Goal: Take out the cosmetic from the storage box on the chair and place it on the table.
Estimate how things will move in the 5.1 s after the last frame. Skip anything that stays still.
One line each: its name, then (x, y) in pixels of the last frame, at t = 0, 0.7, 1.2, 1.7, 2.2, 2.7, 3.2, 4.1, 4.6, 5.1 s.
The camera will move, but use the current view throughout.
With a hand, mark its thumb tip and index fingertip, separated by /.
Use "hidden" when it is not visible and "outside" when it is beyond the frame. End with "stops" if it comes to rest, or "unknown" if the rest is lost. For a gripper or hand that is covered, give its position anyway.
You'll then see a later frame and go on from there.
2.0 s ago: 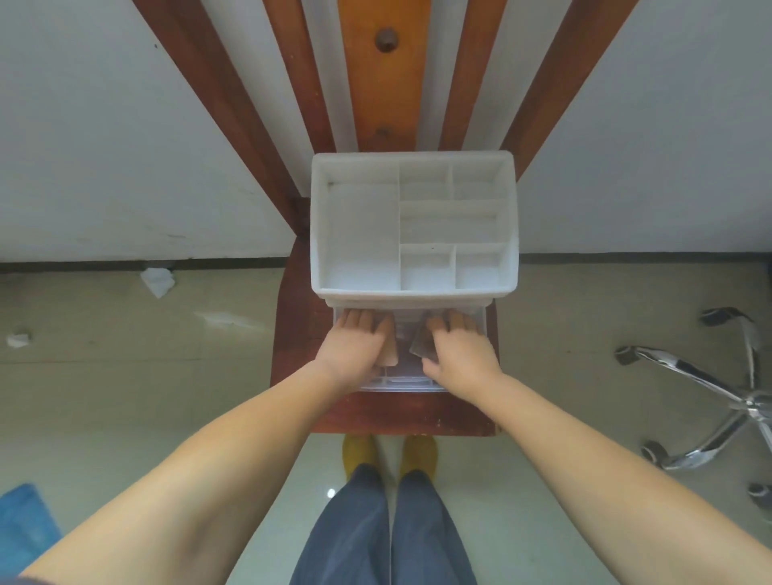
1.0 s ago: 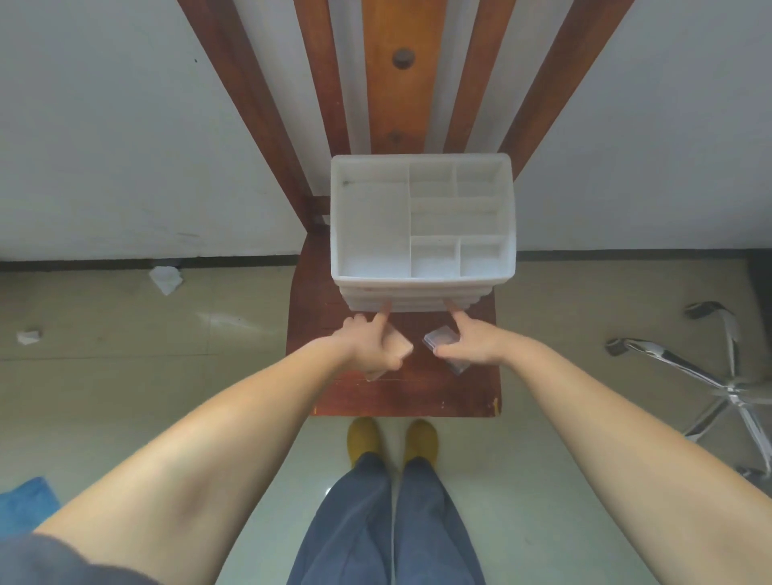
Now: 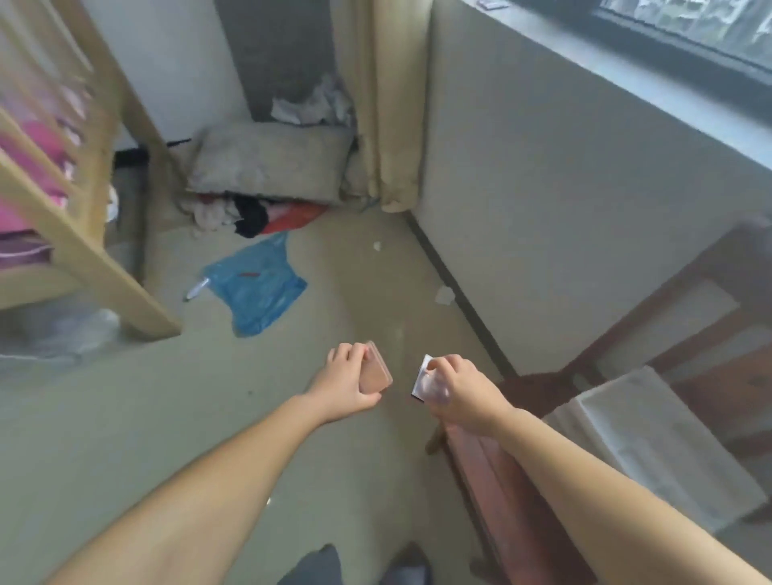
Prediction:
peach eyeshadow palette: (374, 370) outside hidden hidden hidden hidden hidden hidden hidden hidden
dark square eyeshadow palette: (428, 381) outside outside outside outside hidden hidden hidden hidden hidden
left hand: (380, 392)/(366, 356) outside outside unknown
right hand: (431, 398)/(430, 365) outside outside outside unknown

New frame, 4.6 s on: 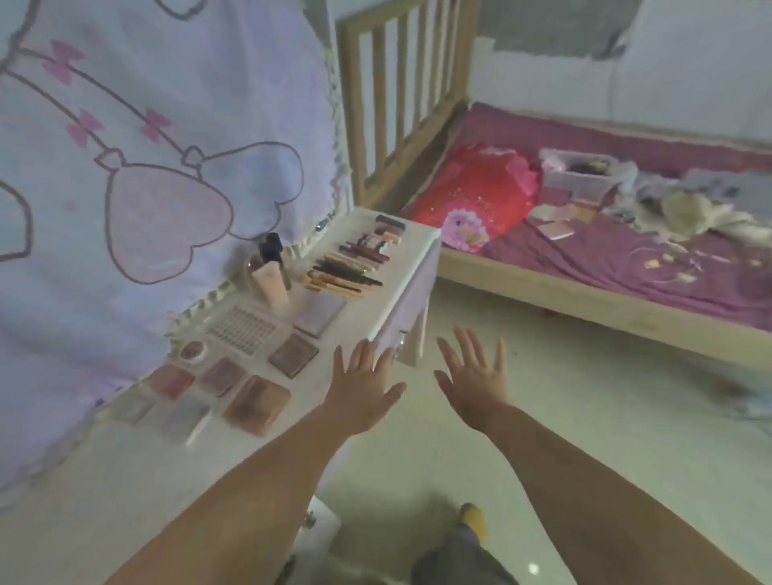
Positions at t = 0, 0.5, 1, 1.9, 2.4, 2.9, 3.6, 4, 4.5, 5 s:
left hand: (404, 378)/(389, 344) outside outside unknown
right hand: (437, 368)/(440, 335) outside outside unknown

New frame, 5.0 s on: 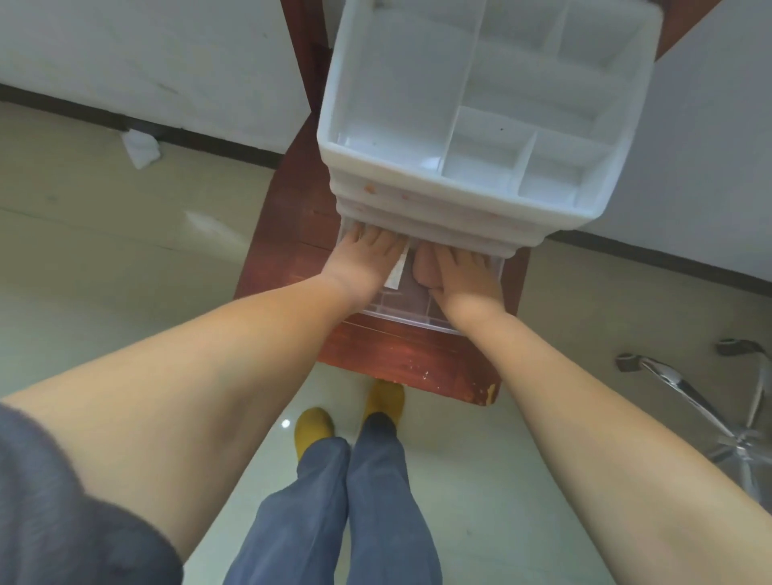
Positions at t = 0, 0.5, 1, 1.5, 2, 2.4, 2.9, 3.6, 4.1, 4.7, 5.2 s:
silver mirrored compact: (393, 268) (346, 361) (376, 309) (352, 288) outside outside outside hidden hidden hidden hidden
pink cushion compact: (428, 265) (432, 361) (442, 297) (426, 317) outside outside hidden hidden hidden hidden hidden
clear plastic drawer: (413, 296) (412, 287) (422, 247) (421, 246) hidden hidden hidden hidden hidden hidden hidden
left hand: (371, 270)/(405, 223) (365, 374)/(368, 312) (382, 325)/(390, 240) (346, 327)/(332, 272) (0, 540)/outside outside outside unknown
right hand: (434, 284)/(436, 231) (416, 376)/(427, 317) (429, 310)/(447, 253) (424, 344)/(446, 269) (128, 473)/(79, 342) outside unknown

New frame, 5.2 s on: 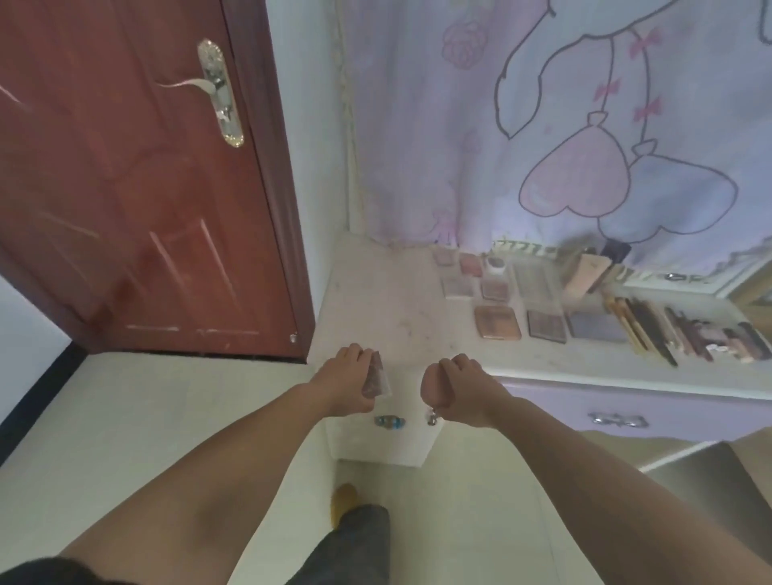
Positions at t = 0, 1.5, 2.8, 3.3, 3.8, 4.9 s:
silver mirrored compact: (376, 378) (377, 301) (424, 243) (426, 238) (435, 224) (399, 225)
pink cushion compact: (435, 385) (433, 314) stops
left hand: (375, 399)/(372, 351) (369, 294)/(381, 298) (421, 223)/(433, 240) (424, 214)/(435, 238) (434, 205)/(442, 221) (394, 211)/(420, 228)
right hand: (437, 408)/(440, 362) (377, 308)/(381, 300) (412, 237)/(419, 230) (420, 243)/(428, 229) (415, 216)/(422, 204) (417, 205)/(406, 212)

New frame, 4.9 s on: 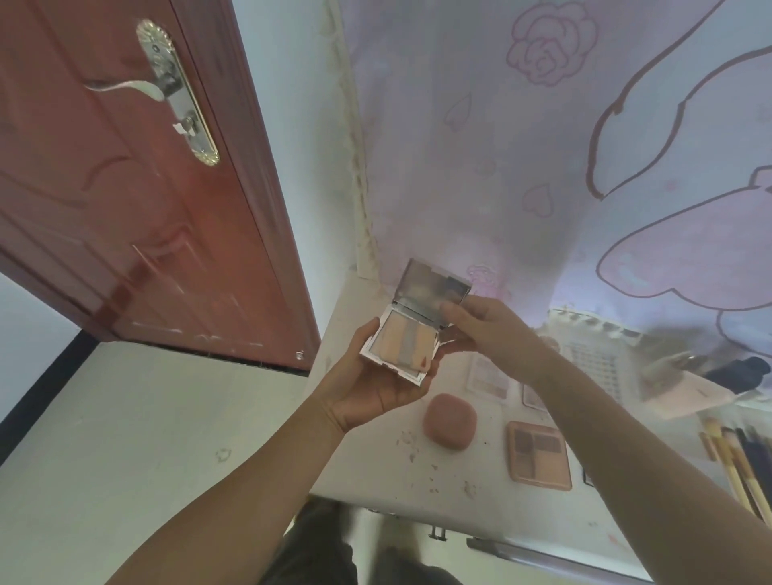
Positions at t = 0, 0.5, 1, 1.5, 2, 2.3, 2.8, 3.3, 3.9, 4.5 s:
silver mirrored compact: (405, 338) (381, 286) (384, 308) (364, 300) stops
pink cushion compact: (450, 421) (450, 421) (450, 421) (450, 421) (450, 421) (448, 424) (434, 425) (400, 348) (405, 335) (400, 314)
left hand: (398, 319)/(440, 336) (370, 271)/(408, 281) (365, 301)/(387, 305) (340, 300)/(363, 293) (337, 305)/(339, 297) (409, 396)/(423, 391) (425, 409)/(434, 407) (387, 325)/(417, 347) (386, 322)/(409, 336) (390, 332)/(398, 325)
right hand: (437, 304)/(421, 309) (388, 291)/(389, 260) (407, 282)/(398, 282) (385, 285)/(384, 286) (401, 292)/(401, 286) (448, 385)/(441, 382) (435, 433)/(442, 406) (387, 354)/(400, 333) (418, 306)/(420, 300) (422, 294)/(417, 291)

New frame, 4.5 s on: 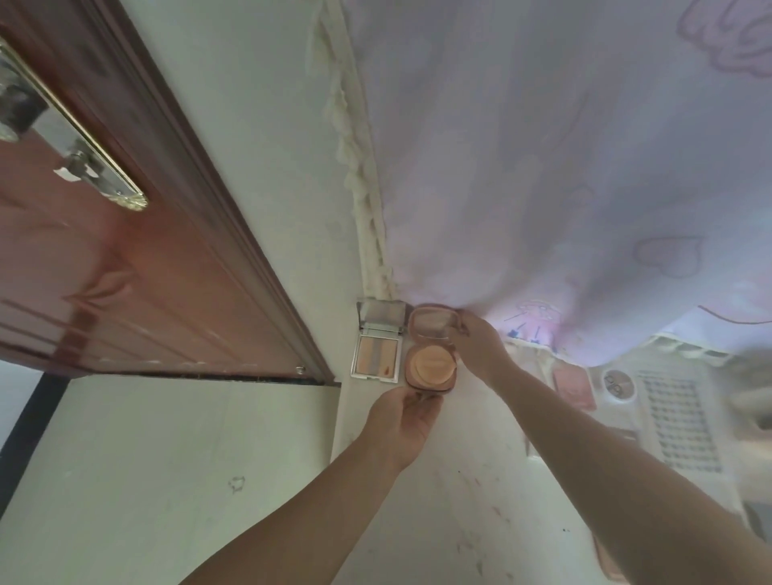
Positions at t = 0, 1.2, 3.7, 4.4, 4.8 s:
white nine-pan eyeshadow palette: hidden (507, 432) (367, 423) stops
small clear square makeup case: hidden hidden (518, 366) (531, 412) (518, 409)
left hand: (424, 396)/(433, 388) (497, 423)/(520, 441) (510, 371)/(529, 377) (535, 401)/(550, 413) (534, 405)/(551, 405)
right hand: (452, 331)/(444, 325) (489, 455)/(498, 412) (529, 378)/(520, 362) (536, 432)/(533, 411) (515, 421)/(513, 401)

